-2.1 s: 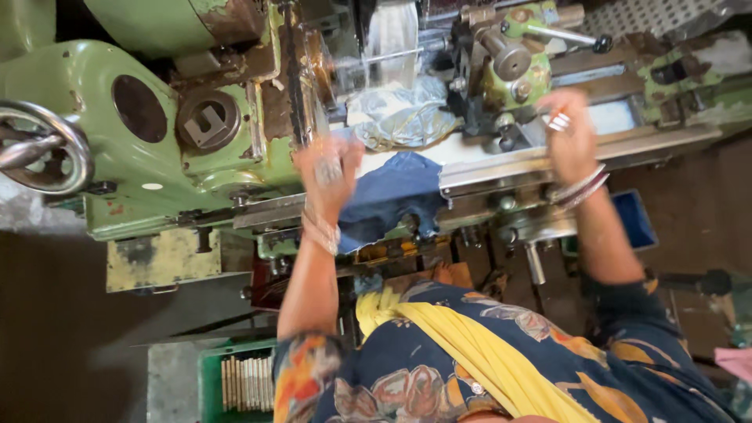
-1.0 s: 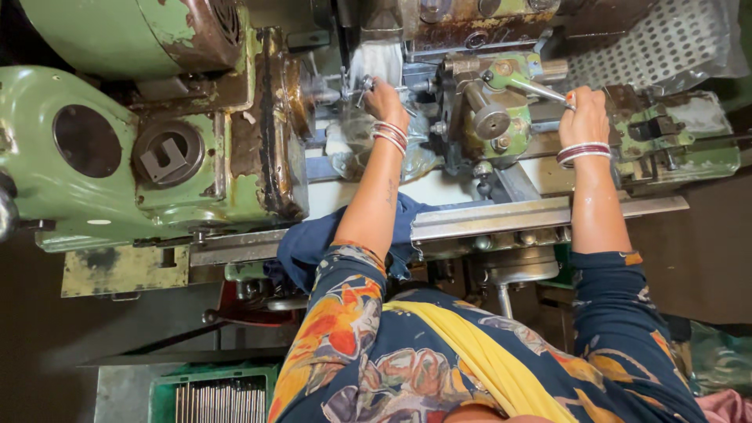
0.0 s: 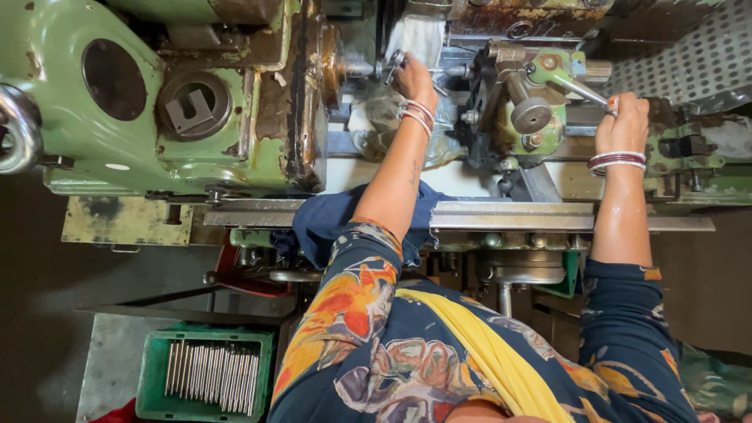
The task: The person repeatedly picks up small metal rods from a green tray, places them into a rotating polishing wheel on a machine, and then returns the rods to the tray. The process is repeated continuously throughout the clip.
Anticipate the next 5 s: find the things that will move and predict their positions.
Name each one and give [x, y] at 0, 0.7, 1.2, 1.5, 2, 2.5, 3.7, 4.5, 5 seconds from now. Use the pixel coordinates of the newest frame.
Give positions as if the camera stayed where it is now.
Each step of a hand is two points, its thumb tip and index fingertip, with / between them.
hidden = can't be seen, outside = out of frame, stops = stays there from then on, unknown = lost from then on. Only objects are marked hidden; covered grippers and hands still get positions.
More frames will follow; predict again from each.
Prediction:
steel lever with black knob: [582, 90] [574, 96] [582, 88] [582, 88] [582, 94] [601, 100] stops
small metal rod: [428, 72] [421, 85] [416, 94] [416, 95] [423, 88] hidden [294, 306] [295, 313] hidden
small metal rod: [423, 79] [413, 71] [412, 82] [413, 80] [412, 73] [408, 67] hidden hidden hidden
small metal ring clamp: [381, 71] hidden hidden hidden hidden hidden [349, 259] [366, 252] [422, 228]
small metal ring clamp: [397, 60] [381, 63] [381, 75] [381, 72] [377, 71] [380, 62] hidden hidden hidden
left hand: [401, 40]/[399, 55] [386, 35]/[395, 40] [379, 49]/[393, 51] [380, 48]/[391, 50] [372, 41]/[392, 45] [442, 82]/[431, 79] [348, 268]/[330, 254] [339, 283]/[333, 279] [279, 363]/[273, 356]
right hand: [615, 105]/[613, 99] [604, 112]/[605, 111] [619, 96]/[617, 90] [621, 90]/[607, 99] [603, 125]/[602, 103] outside [361, 244]/[361, 255] [376, 236]/[380, 238] [435, 224]/[437, 230]

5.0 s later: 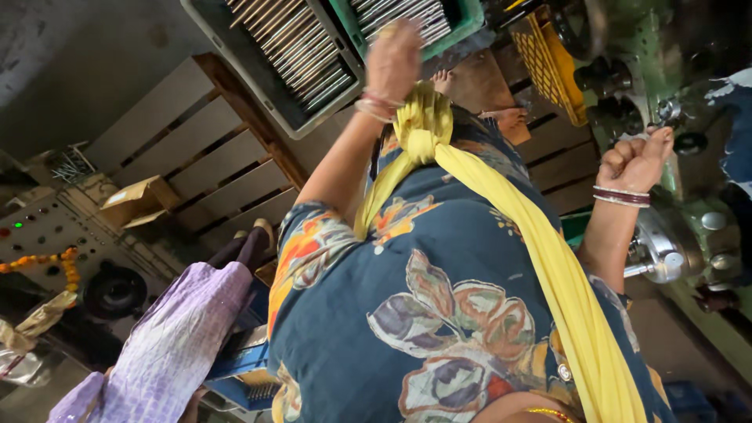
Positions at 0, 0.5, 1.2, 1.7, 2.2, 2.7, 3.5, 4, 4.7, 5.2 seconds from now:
small metal rod: hidden hidden outside outside outside [600, 62] [647, 87] outside outside outside
small metal ring clamp: [664, 115] [680, 68] [656, 10] [652, 74] [670, 21] [664, 16] outside outside outside outside
left hand: [402, 38]/[406, 26] [347, 76]/[355, 61] outside outside outside [669, 36]/[693, 9] [618, 169]/[619, 158] outside outside outside
right hand: [672, 128]/[657, 132] [685, 85]/[667, 91] [667, 21]/[646, 30] [661, 77]/[640, 84] [660, 40]/[645, 71] [667, 44]/[647, 43] [576, 134]/[549, 140] [684, 210]/[677, 207] outside outside

